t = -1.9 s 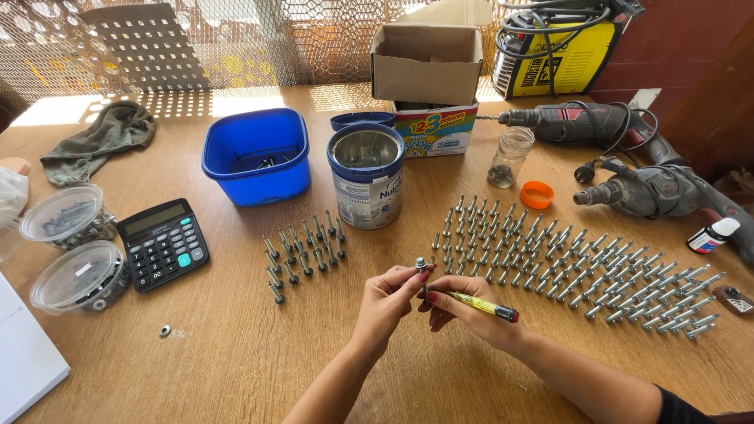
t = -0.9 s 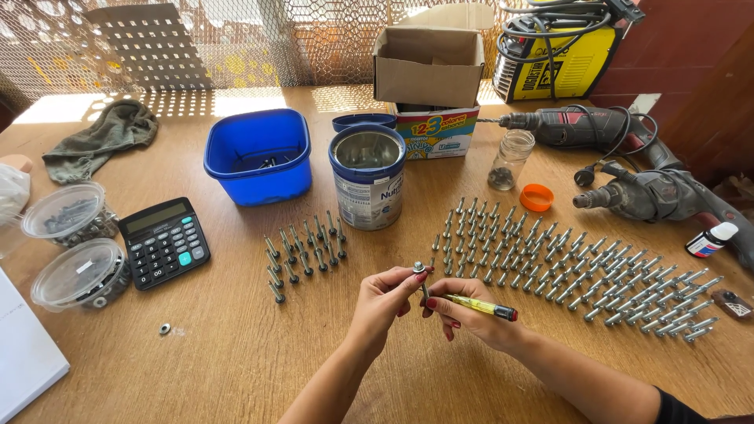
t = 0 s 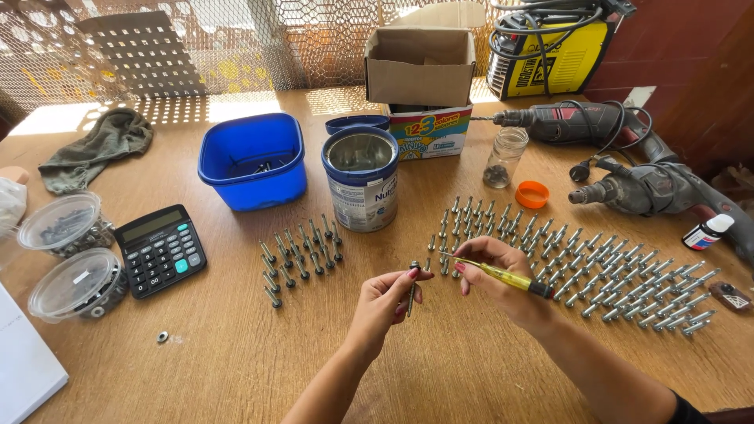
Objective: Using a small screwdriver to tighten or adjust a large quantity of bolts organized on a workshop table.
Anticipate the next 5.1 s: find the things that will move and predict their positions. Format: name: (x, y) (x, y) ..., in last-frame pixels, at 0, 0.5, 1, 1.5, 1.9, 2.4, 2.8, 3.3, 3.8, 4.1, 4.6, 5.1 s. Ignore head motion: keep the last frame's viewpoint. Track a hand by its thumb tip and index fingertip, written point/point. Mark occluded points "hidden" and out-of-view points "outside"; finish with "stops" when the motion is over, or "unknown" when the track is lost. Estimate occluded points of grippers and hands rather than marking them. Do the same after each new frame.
small yellow screwdriver: (507, 277) (493, 250) (490, 259) (495, 271) stops
silver bolt with washer: (412, 290) (416, 296) (421, 296) (425, 300) (423, 300) (420, 301) (425, 291) (426, 287) (424, 288) (424, 291) (424, 291) (420, 303)
left hand: (414, 272)/(433, 275) (419, 280)/(433, 296) (423, 285)/(421, 307) (427, 288)/(425, 310) (426, 290)/(422, 309) (425, 291)/(420, 308) (427, 290)/(427, 311) (427, 290)/(424, 314) (429, 289)/(435, 307) (428, 291)/(434, 311) (423, 287)/(433, 307) (423, 286)/(435, 307)
right hand: (459, 271)/(455, 260) (458, 275)/(444, 275) (443, 289)/(441, 279) (443, 287)/(446, 285) (444, 288)/(447, 287) (443, 290)/(440, 284) stops

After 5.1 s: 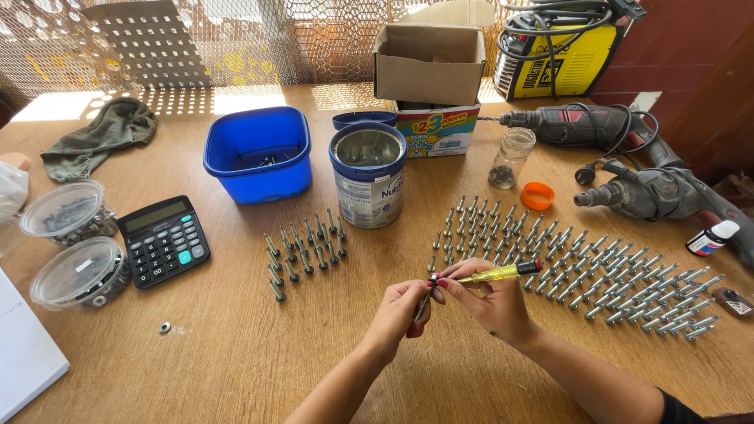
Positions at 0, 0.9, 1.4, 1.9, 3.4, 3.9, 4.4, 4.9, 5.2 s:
left hand: (428, 284)/(440, 305) (428, 286)/(439, 307) (429, 285)/(439, 304) (434, 286)/(426, 309) (427, 288)/(427, 304) (427, 288)/(424, 301) (431, 287)/(431, 308) (429, 287)/(430, 304) (429, 285)/(430, 302)

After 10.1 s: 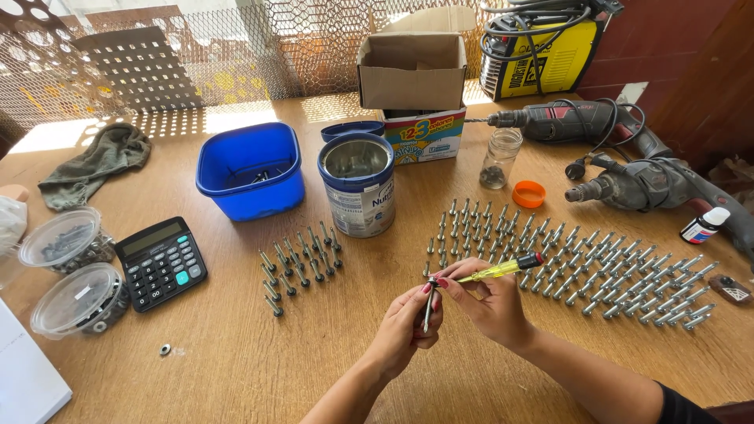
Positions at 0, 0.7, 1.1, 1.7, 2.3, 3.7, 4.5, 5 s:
small yellow screwdriver: (498, 270) (489, 269) (482, 270) (487, 268) (491, 268) (490, 270) (486, 274) (495, 272)
left hand: (430, 288)/(435, 310) (431, 289)/(432, 311) (434, 291)/(439, 313) (431, 290)/(432, 311) (431, 289)/(433, 312) (442, 296)/(437, 309) (443, 302)/(439, 304) (439, 301)/(455, 302)

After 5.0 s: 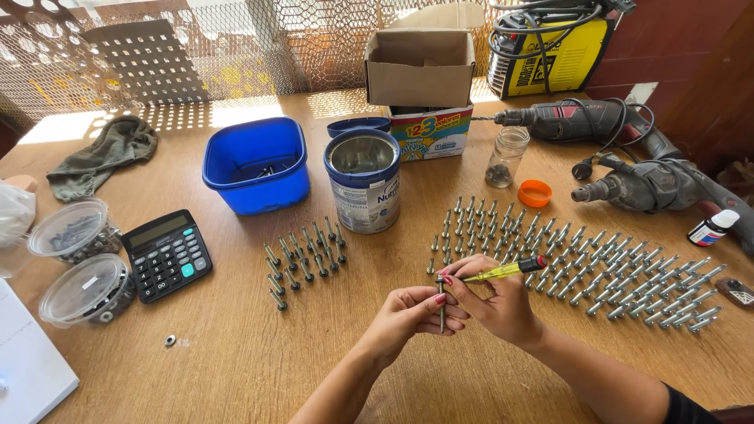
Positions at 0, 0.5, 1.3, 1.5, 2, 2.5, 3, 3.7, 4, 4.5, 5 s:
small yellow screwdriver: (501, 271) (504, 260) (475, 306) (474, 311) (497, 291) (408, 164) (357, 155) (308, 307) (310, 309) (444, 260) (491, 314)
silver bolt with washer: (442, 305) (433, 291) (421, 286) (422, 287) (445, 251) (360, 151) hidden hidden hidden hidden hidden
silver bolt with washer: (278, 299) (278, 299) (278, 299) (278, 299) (278, 299) (278, 299) (278, 299) (277, 297) (274, 302) (382, 248) (428, 273)
left hand: (443, 299)/(459, 300) (431, 291)/(450, 292) (431, 285)/(433, 272) (432, 286)/(434, 273) (439, 295)/(428, 263) (450, 313)/(445, 293) (449, 316)/(445, 302) (458, 327)/(446, 320) (456, 325)/(443, 320) (425, 278)/(424, 261) (424, 269)/(435, 264)
right hand: (449, 284)/(452, 280) (454, 275)/(450, 267) (430, 306)/(419, 294) (426, 308)/(417, 298) (453, 278)/(444, 268) (381, 154)/(379, 144) (364, 148)/(353, 143) (292, 278)/(282, 289) (277, 301)/(274, 299) (402, 241)/(403, 237) (437, 297)/(441, 293)

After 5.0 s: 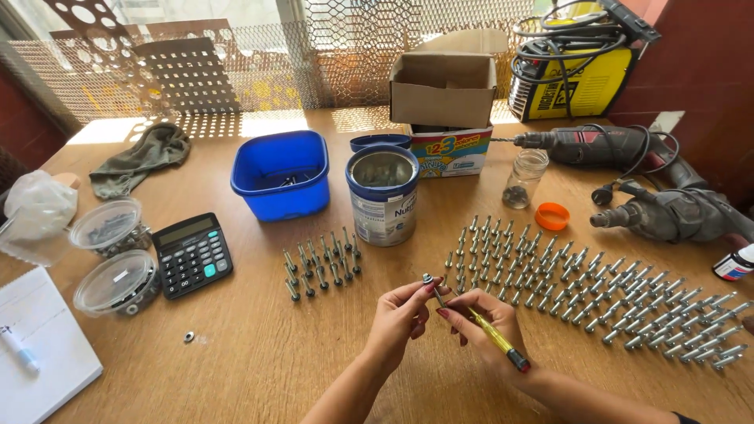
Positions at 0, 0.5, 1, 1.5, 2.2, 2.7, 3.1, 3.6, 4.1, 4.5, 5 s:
small yellow screwdriver: (496, 337) (519, 322) (517, 307) (513, 311) (515, 311) (518, 295) (513, 295) (512, 299) (514, 301) (511, 305) (507, 308)
silver bolt with washer: (435, 291) (429, 309) (434, 319) (433, 320) (433, 321) (433, 320) (434, 325) (436, 324) (436, 325) (441, 310) (434, 319)
left hand: (432, 287)/(443, 283) (430, 294)/(446, 303) (437, 304)/(451, 310) (437, 304)/(454, 309) (438, 303)/(454, 310) (438, 304)/(454, 312) (442, 305)/(454, 316) (442, 307)/(455, 316) (445, 307)/(455, 316) (445, 311)/(453, 321) (444, 314)/(447, 314)
right hand: (442, 315)/(446, 312) (472, 295)/(465, 287) (464, 303)/(454, 293) (459, 310)/(453, 297) (462, 302)/(455, 294) (471, 299)/(461, 288) (461, 309)/(458, 299) (459, 313)/(459, 301) (460, 312)/(458, 302) (458, 311)/(457, 304) (454, 314)/(452, 304)

